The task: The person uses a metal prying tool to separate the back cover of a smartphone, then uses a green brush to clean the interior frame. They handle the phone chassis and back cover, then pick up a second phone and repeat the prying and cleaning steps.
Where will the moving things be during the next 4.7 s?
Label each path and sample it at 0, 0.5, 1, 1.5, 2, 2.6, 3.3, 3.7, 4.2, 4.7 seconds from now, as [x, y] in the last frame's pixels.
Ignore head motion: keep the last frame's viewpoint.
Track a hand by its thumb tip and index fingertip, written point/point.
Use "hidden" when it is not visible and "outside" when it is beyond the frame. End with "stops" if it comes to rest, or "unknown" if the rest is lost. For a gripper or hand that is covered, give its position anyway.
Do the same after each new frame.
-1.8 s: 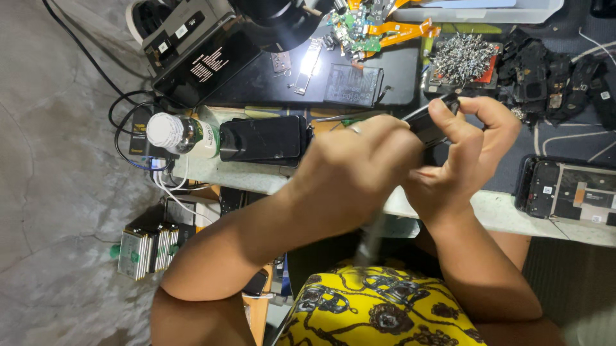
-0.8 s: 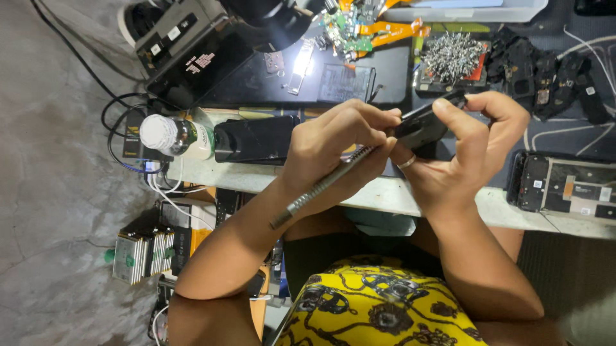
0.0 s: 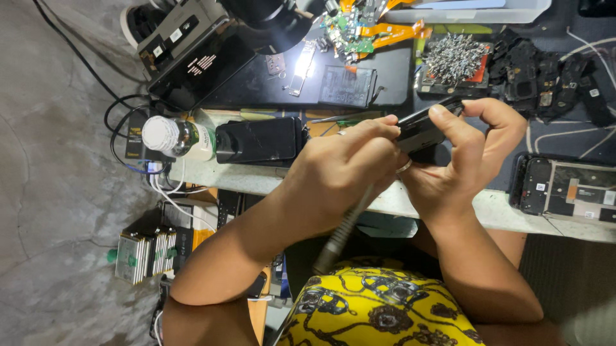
metal prying tool: [354, 215] [383, 188] [350, 163] [349, 124] [332, 163] [397, 228] [310, 136] [398, 105] [411, 114] [397, 107]
black Vivo back cover: [425, 136] [428, 129] [438, 126] [437, 130] [432, 127] [447, 127] [467, 139] [436, 114] stops
phone chassis with silver plate: [425, 115] [433, 99] [439, 107] [436, 116] [435, 112] [444, 114] [476, 145] [446, 122] [445, 124] [445, 127]
left hand: [406, 163]/[393, 153] [391, 143]/[401, 129] [420, 137]/[399, 125] [421, 130]/[393, 115] [402, 136]/[382, 132] [427, 161]/[429, 156] [349, 111]/[366, 135] [442, 145]/[422, 83] [438, 152]/[427, 105] [434, 148]/[419, 103]
right hand: [395, 133]/[441, 113] [391, 128]/[438, 110] [401, 134]/[462, 109] [414, 138]/[448, 114] [417, 133]/[454, 108] [439, 132]/[454, 120] [462, 145]/[539, 98] [461, 108]/[482, 73] [475, 108]/[478, 81] [472, 114]/[476, 72]

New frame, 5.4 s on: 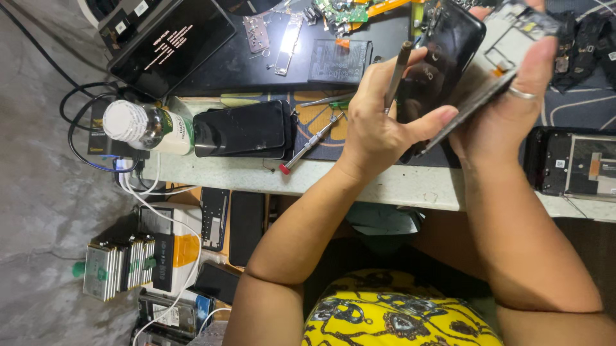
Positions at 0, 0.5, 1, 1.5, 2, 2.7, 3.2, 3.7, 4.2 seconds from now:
metal prying tool: [397, 79] [364, 59] [349, 37] [348, 40] [344, 33] [359, 36] [376, 67] [425, 82] [446, 119]
black Vivo back cover: [440, 67] [411, 80] [401, 77] [403, 76] [404, 66] [406, 77] [425, 82] [466, 77] [460, 74]
phone chassis with silver plate: [492, 77] [487, 80] [491, 82] [499, 81] [502, 74] [504, 87] [490, 89] [490, 94] hidden
left hand: [452, 109]/[420, 55] [397, 77]/[418, 59] [366, 62]/[425, 56] [363, 64]/[424, 49] [360, 57]/[425, 47] [368, 55]/[434, 60] [421, 91]/[426, 69] [479, 125]/[434, 69] [474, 119]/[427, 58]
right hand: [550, 63]/[504, 18] [593, 35]/[492, 30] [605, 31]/[494, 27] [607, 36]/[486, 38] [609, 16]/[519, 3] [612, 8]/[517, 12] [592, 17]/[501, 14] [539, 53]/[501, 13] [527, 80]/[494, 27]

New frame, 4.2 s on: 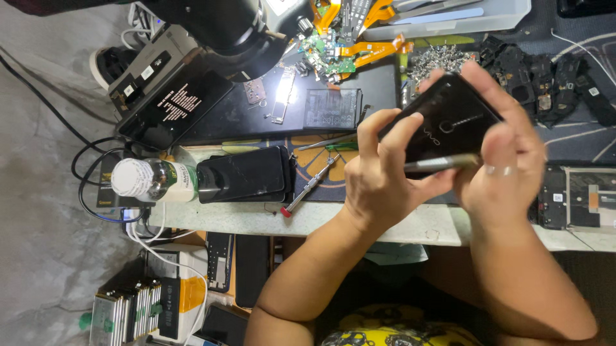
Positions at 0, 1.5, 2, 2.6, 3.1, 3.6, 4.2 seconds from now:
metal prying tool: [433, 165] [430, 235] [462, 238] [473, 237] [412, 179] [434, 200] [390, 188]
black Vivo back cover: [441, 127] [505, 143] [514, 172] [481, 131] [454, 97] [446, 99] hidden
phone chassis with silver plate: hidden [492, 135] [506, 157] [502, 110] [479, 98] [471, 112] [420, 132]
left hand: [461, 163]/[409, 113] [450, 172]/[443, 161] [472, 196]/[467, 171] [483, 211]/[464, 167] [428, 155]/[419, 137] [424, 151]/[413, 140] [393, 143]/[386, 125]
right hand: [499, 141]/[468, 85] [567, 88]/[561, 95] [568, 107]/[573, 110] [540, 76]/[541, 43] [472, 113]/[478, 79] [438, 135]/[461, 95] [395, 161]/[422, 112]

